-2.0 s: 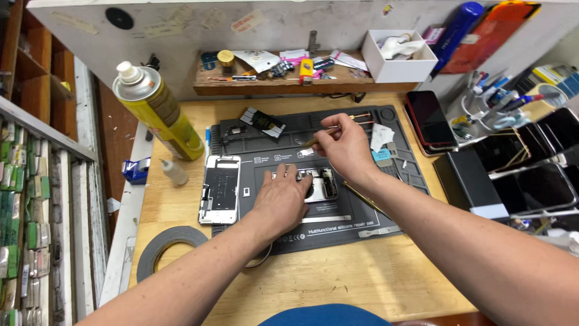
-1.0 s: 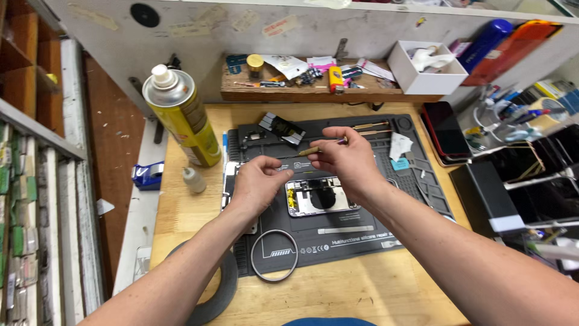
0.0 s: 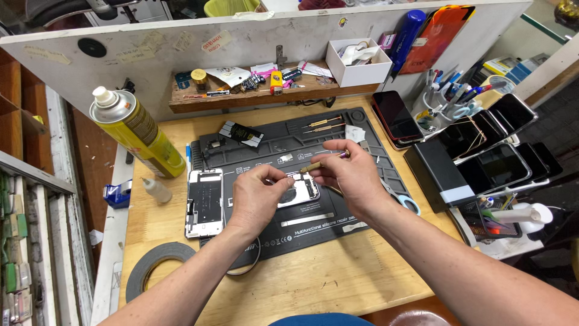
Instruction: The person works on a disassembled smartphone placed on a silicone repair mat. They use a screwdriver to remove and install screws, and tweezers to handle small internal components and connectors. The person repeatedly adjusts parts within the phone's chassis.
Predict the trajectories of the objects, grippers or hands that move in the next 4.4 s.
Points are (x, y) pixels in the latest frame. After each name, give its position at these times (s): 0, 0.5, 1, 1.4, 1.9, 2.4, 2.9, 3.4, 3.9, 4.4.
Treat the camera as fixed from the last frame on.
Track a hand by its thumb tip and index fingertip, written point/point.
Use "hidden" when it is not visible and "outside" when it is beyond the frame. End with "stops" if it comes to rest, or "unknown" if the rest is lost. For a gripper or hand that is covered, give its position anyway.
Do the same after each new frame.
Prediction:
slim gold screwdriver with purple cap: (321, 163) (324, 164) (325, 164) (323, 161) (327, 157) stops
left hand: (291, 180)/(284, 182) (295, 182)/(290, 183) (297, 178)/(290, 184) (295, 178)/(289, 184) (302, 176)/(294, 181) (305, 174)/(297, 179) (306, 174)/(299, 178) (302, 177)/(298, 165) (302, 176)/(296, 178) (301, 176)/(297, 181)
right hand: (322, 158)/(325, 145) (326, 160)/(327, 147) (326, 158)/(328, 146) (325, 157)/(327, 145) (326, 150)/(330, 136) (327, 149)/(329, 133) (328, 150)/(331, 134) (328, 149)/(333, 136) stops

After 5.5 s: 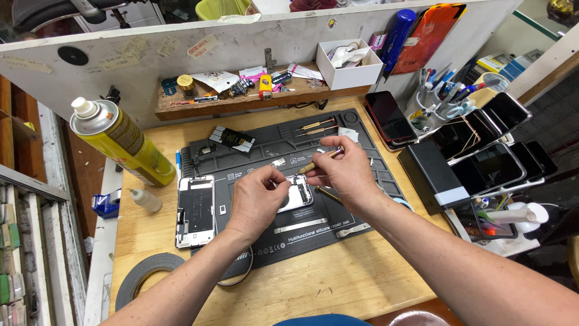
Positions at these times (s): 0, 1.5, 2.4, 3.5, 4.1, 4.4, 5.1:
slim gold screwdriver with purple cap: (317, 162) (307, 166) (304, 166) hidden hidden hidden hidden
left hand: (288, 183)/(283, 188) (287, 222)/(283, 183) stops
right hand: (315, 155)/(320, 142) (301, 171)/(303, 160) (299, 171)/(300, 160) (288, 177)/(284, 161) stops

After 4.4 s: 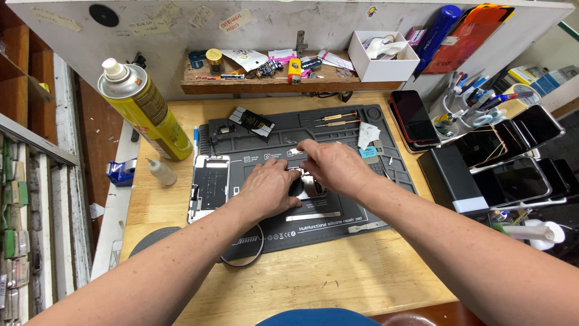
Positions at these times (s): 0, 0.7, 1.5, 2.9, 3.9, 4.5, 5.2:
slim gold screwdriver with purple cap: hidden hidden hidden (339, 160) (329, 159) stops
right hand: (306, 165)/(303, 149) (307, 167)/(303, 150) (311, 170)/(299, 145) (334, 160)/(347, 139) (320, 158)/(332, 141) (325, 157)/(336, 140) (320, 159)/(332, 141)

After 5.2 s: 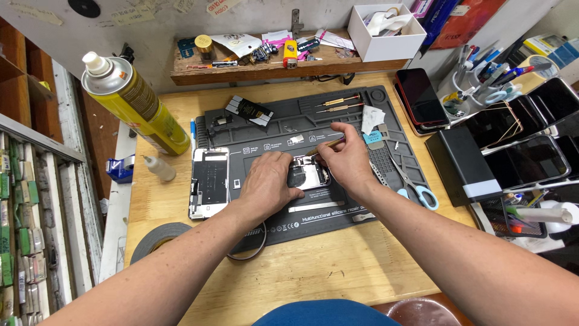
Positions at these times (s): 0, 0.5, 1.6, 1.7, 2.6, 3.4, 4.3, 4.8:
slim gold screwdriver with purple cap: (327, 146) (328, 146) (369, 151) hidden hidden (337, 169) hidden hidden
thick gold and black screwdriver: hidden hidden (348, 184) (348, 184) (352, 169) hidden (340, 168) (340, 168)
left hand: (302, 197)/(291, 163) (302, 197)/(291, 164) (302, 197)/(298, 158) (300, 197)/(293, 153) (305, 197)/(292, 163) (244, 165)/(242, 165) (273, 205)/(257, 157) (274, 202)/(259, 157)
right hand: (320, 147)/(332, 127) (321, 146)/(333, 127) (358, 156)/(362, 133) (363, 161)/(358, 139) (351, 172)/(356, 152) (336, 176)/(342, 172) (308, 200)/(308, 149) (312, 195)/(312, 145)

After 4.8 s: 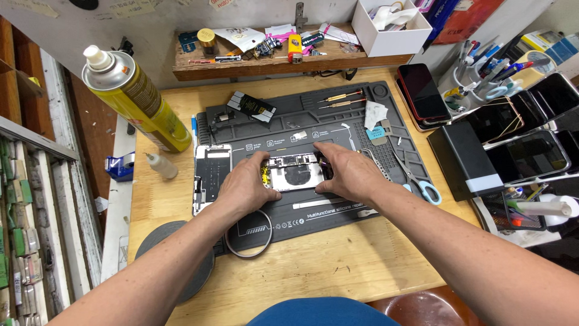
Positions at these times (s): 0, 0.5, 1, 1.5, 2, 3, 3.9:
slim gold screwdriver with purple cap: hidden hidden hidden hidden hidden (304, 129) (297, 155)
small silver metal plate: (299, 135) (299, 135) (299, 135) (299, 135) (299, 135) hidden (284, 170)
left hand: (280, 199)/(264, 154) (281, 199)/(264, 155) (278, 198)/(270, 161) (279, 196)/(273, 161) (279, 198)/(270, 161) (281, 172)/(276, 167) (278, 169)/(280, 171)
right hand: (318, 192)/(318, 142) (319, 194)/(319, 144) (318, 193)/(318, 143) (318, 194)/(318, 144) (317, 192)/(316, 148) (306, 139)/(306, 131) (286, 167)/(286, 163)

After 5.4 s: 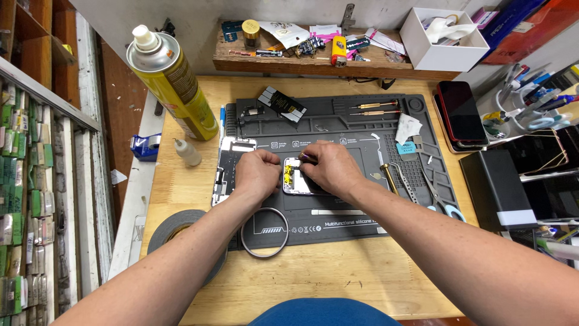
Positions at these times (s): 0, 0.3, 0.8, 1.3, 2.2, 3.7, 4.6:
left hand: (278, 167)/(279, 163) (280, 168)/(279, 163) (279, 169)/(280, 164) (287, 167)/(286, 164) (295, 155)/(294, 154) (287, 166)/(286, 166) (287, 169)/(287, 167)

